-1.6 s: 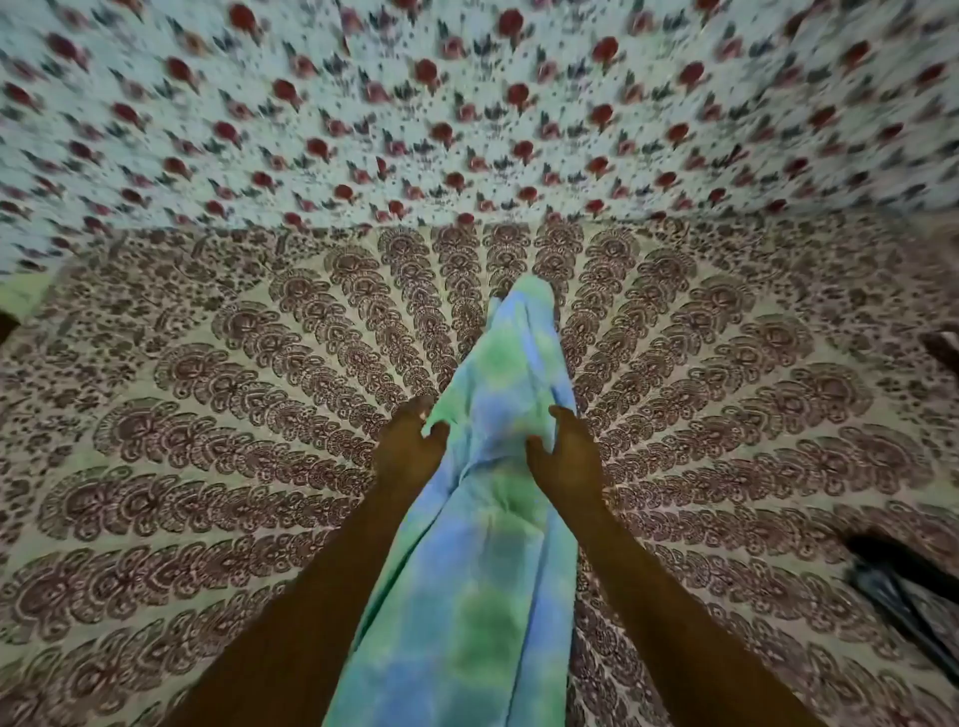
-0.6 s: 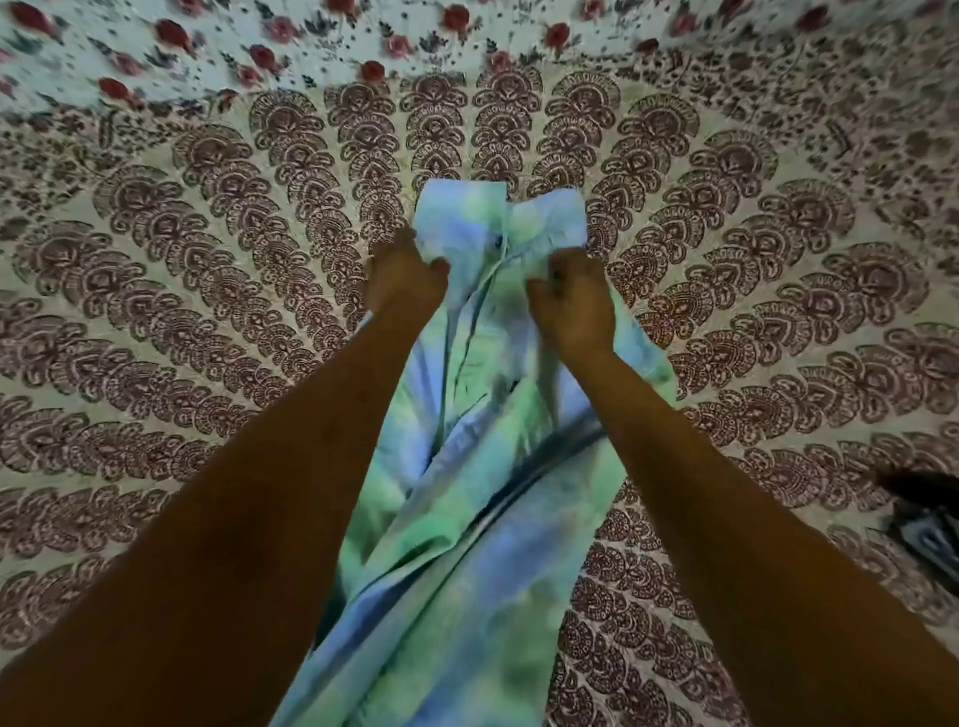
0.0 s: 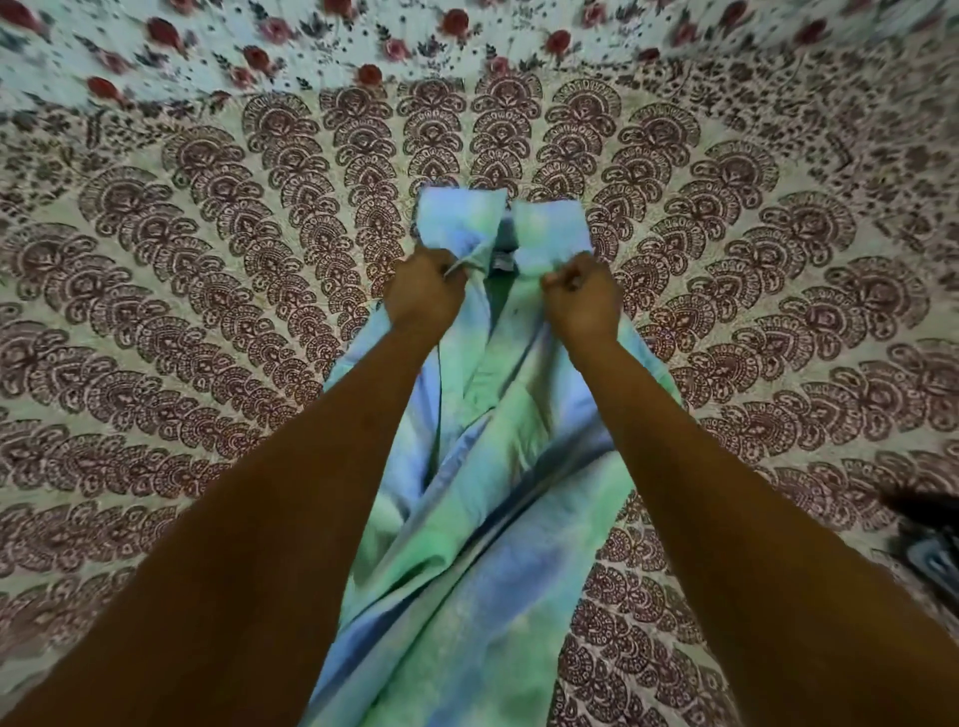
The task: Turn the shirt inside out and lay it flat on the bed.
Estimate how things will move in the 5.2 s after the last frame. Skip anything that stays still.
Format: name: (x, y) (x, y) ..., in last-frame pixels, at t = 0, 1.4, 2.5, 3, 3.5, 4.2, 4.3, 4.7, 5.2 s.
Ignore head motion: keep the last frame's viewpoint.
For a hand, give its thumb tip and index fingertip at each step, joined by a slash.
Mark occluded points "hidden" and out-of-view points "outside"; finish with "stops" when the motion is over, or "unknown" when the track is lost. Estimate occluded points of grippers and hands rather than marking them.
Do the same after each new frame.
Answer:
green and blue plaid shirt: (487, 495) hidden hidden (499, 665) (459, 634) outside outside outside outside

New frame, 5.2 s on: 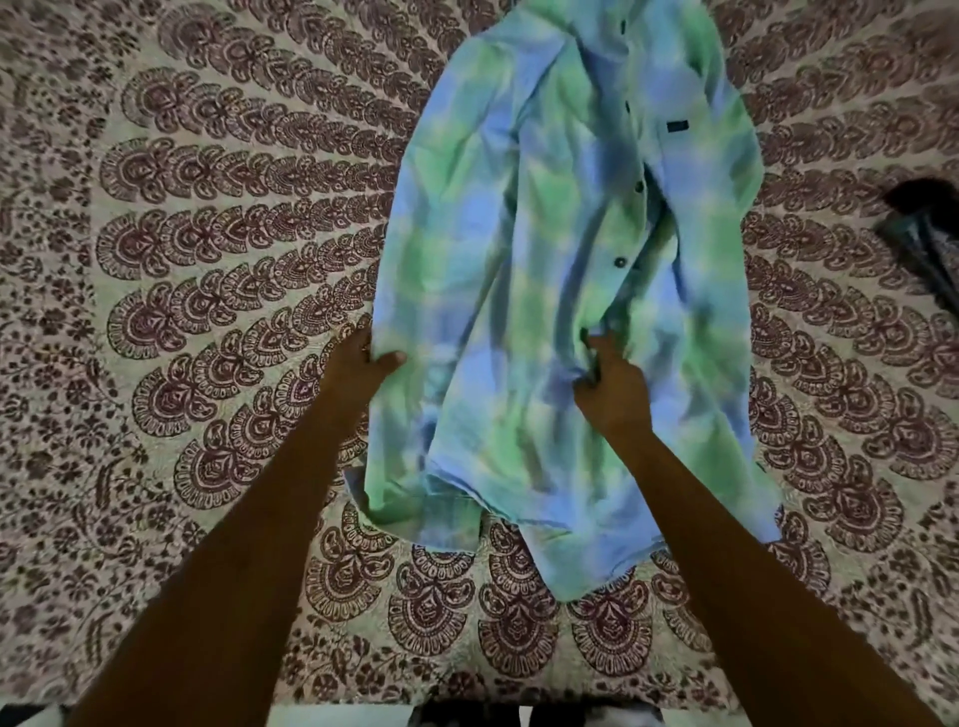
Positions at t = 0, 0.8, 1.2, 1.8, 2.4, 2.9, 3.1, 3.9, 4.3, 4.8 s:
green and blue plaid shirt: (569, 277) (563, 263) (568, 234) (568, 257) (544, 272) (493, 289) (465, 296) (488, 301) (565, 279) (587, 290)
left hand: (400, 356)/(386, 341) (355, 170)/(356, 159) (398, 68)/(392, 84) (328, 216)/(317, 185) (264, 438)/(272, 410) (159, 449)/(176, 427) (151, 480)/(167, 453) (140, 465)/(125, 473) (127, 447)/(102, 505) (463, 466)/(455, 397)
right hand: (585, 376)/(593, 335) (504, 101)/(492, 92) (484, 37)/(500, 41) (445, 165)/(446, 157) (377, 317)/(356, 309) (276, 402)/(265, 382) (189, 493)/(217, 447) (248, 495)/(245, 488) (340, 396)/(351, 384) (494, 444)/(537, 390)

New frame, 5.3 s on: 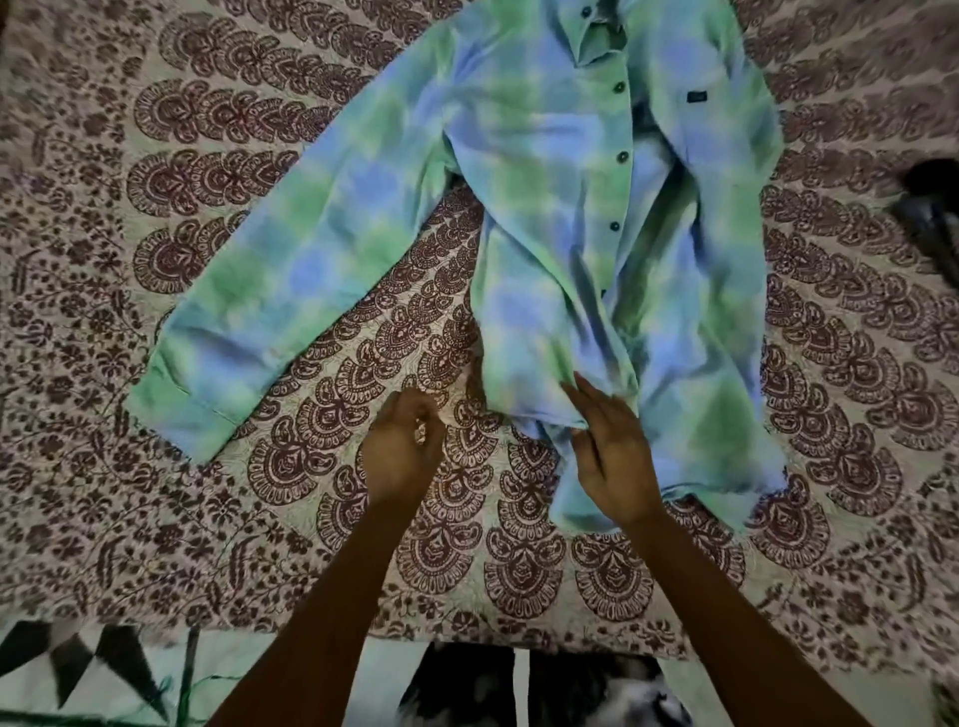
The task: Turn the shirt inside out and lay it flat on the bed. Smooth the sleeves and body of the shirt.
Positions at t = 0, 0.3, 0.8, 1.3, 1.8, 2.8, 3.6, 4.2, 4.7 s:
green and blue plaid shirt: (611, 247) (612, 251) (590, 263) (586, 270) (575, 284) (575, 286) (574, 293) (566, 288) (532, 245)
left hand: (437, 410)/(435, 403) (499, 405)/(474, 368) (358, 474)/(350, 474) (385, 463)/(384, 439) (309, 482)/(310, 460) (320, 487)/(327, 462) (352, 432)/(369, 421) (313, 169)/(309, 161) (235, 149)/(242, 158)
right hand: (574, 419)/(563, 382) (584, 428)/(572, 388) (537, 512)/(504, 481) (550, 502)/(564, 449) (569, 500)/(567, 485) (555, 562)/(521, 503) (542, 497)/(544, 471) (465, 175)/(455, 174) (404, 89)/(401, 76)

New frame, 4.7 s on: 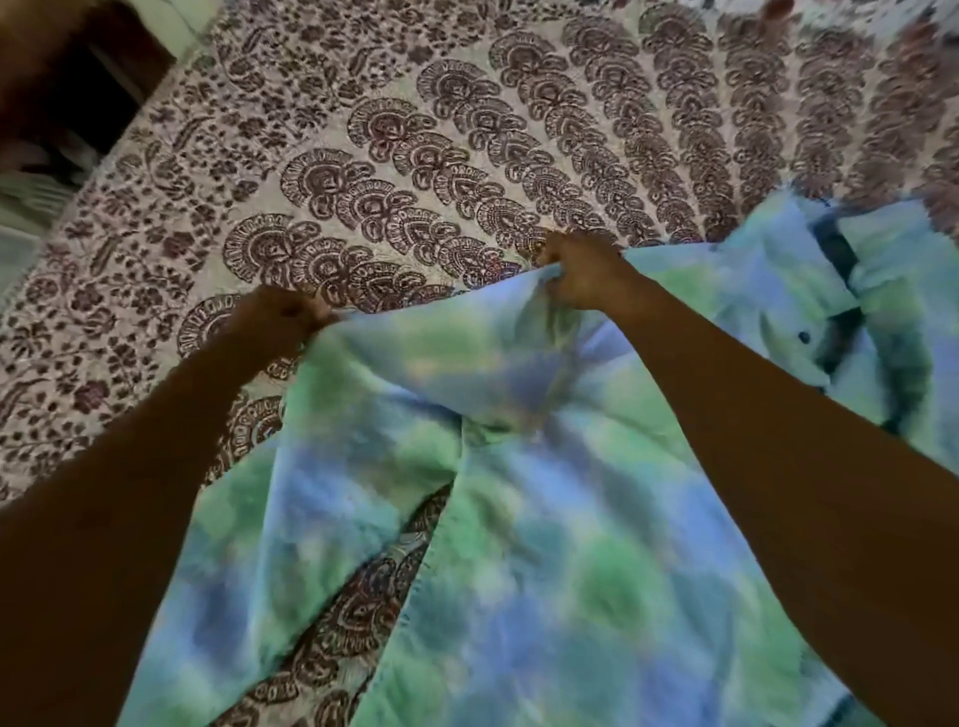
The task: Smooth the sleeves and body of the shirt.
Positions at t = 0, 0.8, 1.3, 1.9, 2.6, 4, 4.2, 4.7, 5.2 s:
green and blue plaid shirt: (689, 555) (758, 604) (771, 587) (843, 604) (800, 668) (766, 618) (789, 634) (786, 638) (773, 624)
left hand: (321, 312)/(327, 320) (529, 318)/(523, 314) (941, 281)/(860, 266) (902, 230)/(899, 265) (860, 367)/(802, 361) (949, 427)/(880, 376) outside outside outside
right hand: (548, 285)/(546, 265) (767, 357)/(765, 307) outside outside outside outside outside outside outside

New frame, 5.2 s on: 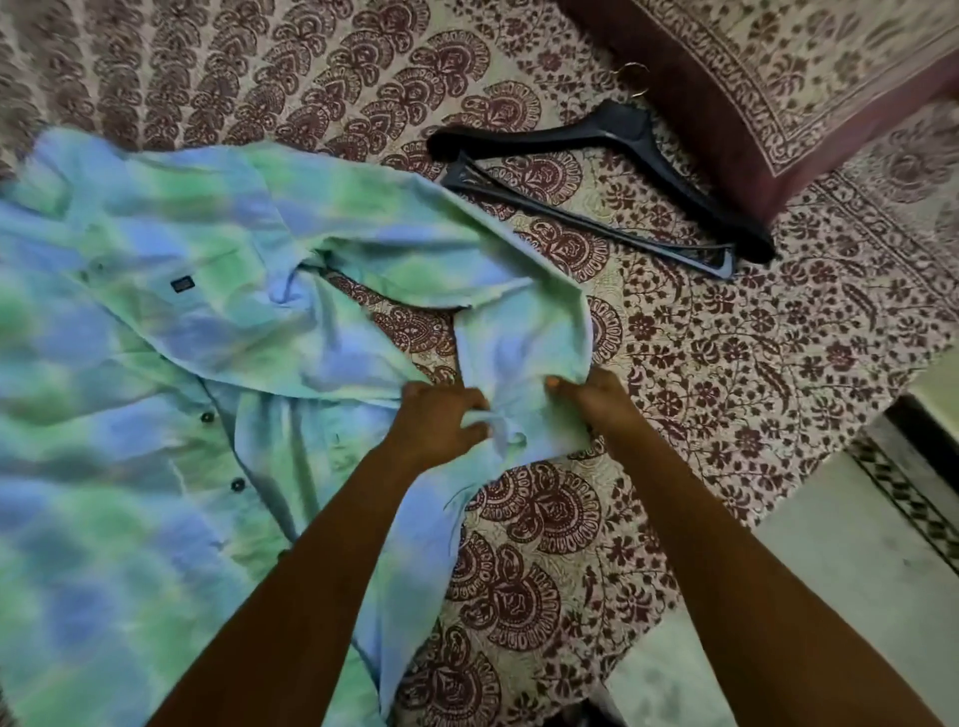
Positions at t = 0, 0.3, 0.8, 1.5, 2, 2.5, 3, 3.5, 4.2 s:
green and blue plaid shirt: (217, 435) (203, 430) (199, 428) (206, 449) (232, 432) (256, 443) (256, 442) (246, 456) (259, 439)
left hand: (503, 427)/(488, 409) (423, 447)/(410, 465) (432, 311)/(421, 326) (427, 320)/(427, 335) (303, 525)/(295, 521) (277, 619)/(286, 626) (398, 568)/(409, 575) (348, 552)/(357, 564) (305, 615)/(312, 594)
right hand: (547, 386)/(548, 383) (626, 385)/(631, 412) (572, 332)/(590, 315) (540, 247)/(546, 237) (390, 561)/(398, 490) (503, 535)/(512, 502) (484, 558)/(473, 534) (467, 598)/(498, 590) (386, 613)/(398, 534)

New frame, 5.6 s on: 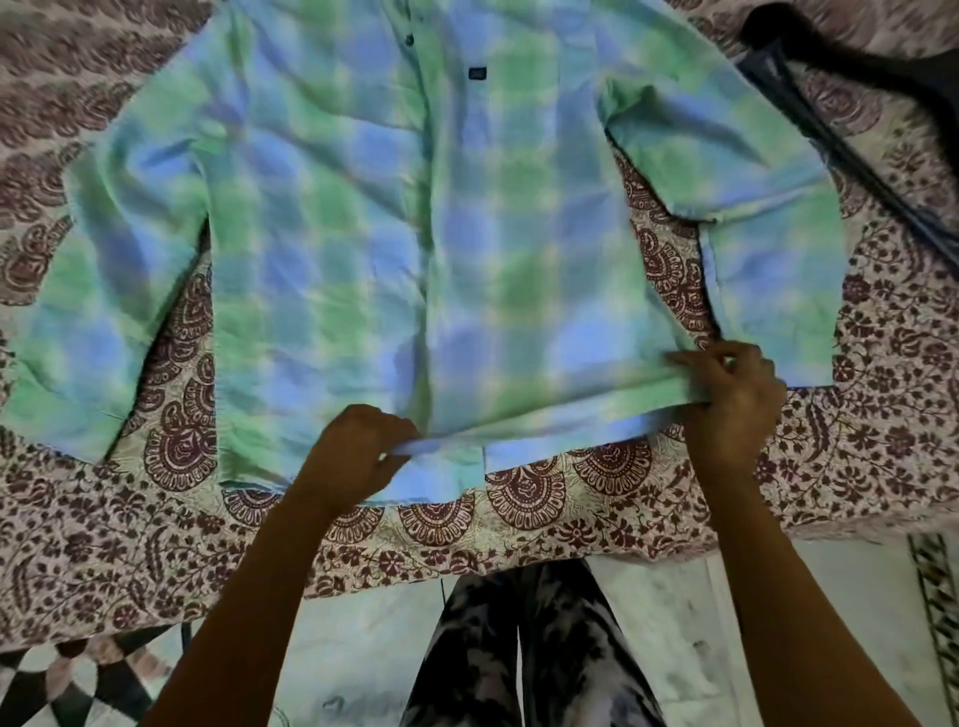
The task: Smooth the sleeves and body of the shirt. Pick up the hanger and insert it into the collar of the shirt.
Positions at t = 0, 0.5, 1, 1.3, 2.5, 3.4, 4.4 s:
black clothes hanger: (892, 112) (892, 112) (892, 112) (892, 112) (955, 99) (875, 58) (224, 6)
left hand: (402, 448)/(417, 434) (436, 465)/(441, 468) (434, 473)/(456, 462) (435, 451)/(453, 411) (919, 62)/(923, 34) (852, 2)/outside outside
right hand: (700, 387)/(684, 346) (640, 418)/(652, 389) (657, 442)/(655, 417) (623, 439)/(618, 419) outside (947, 124)/outside (414, 50)/(430, 39)

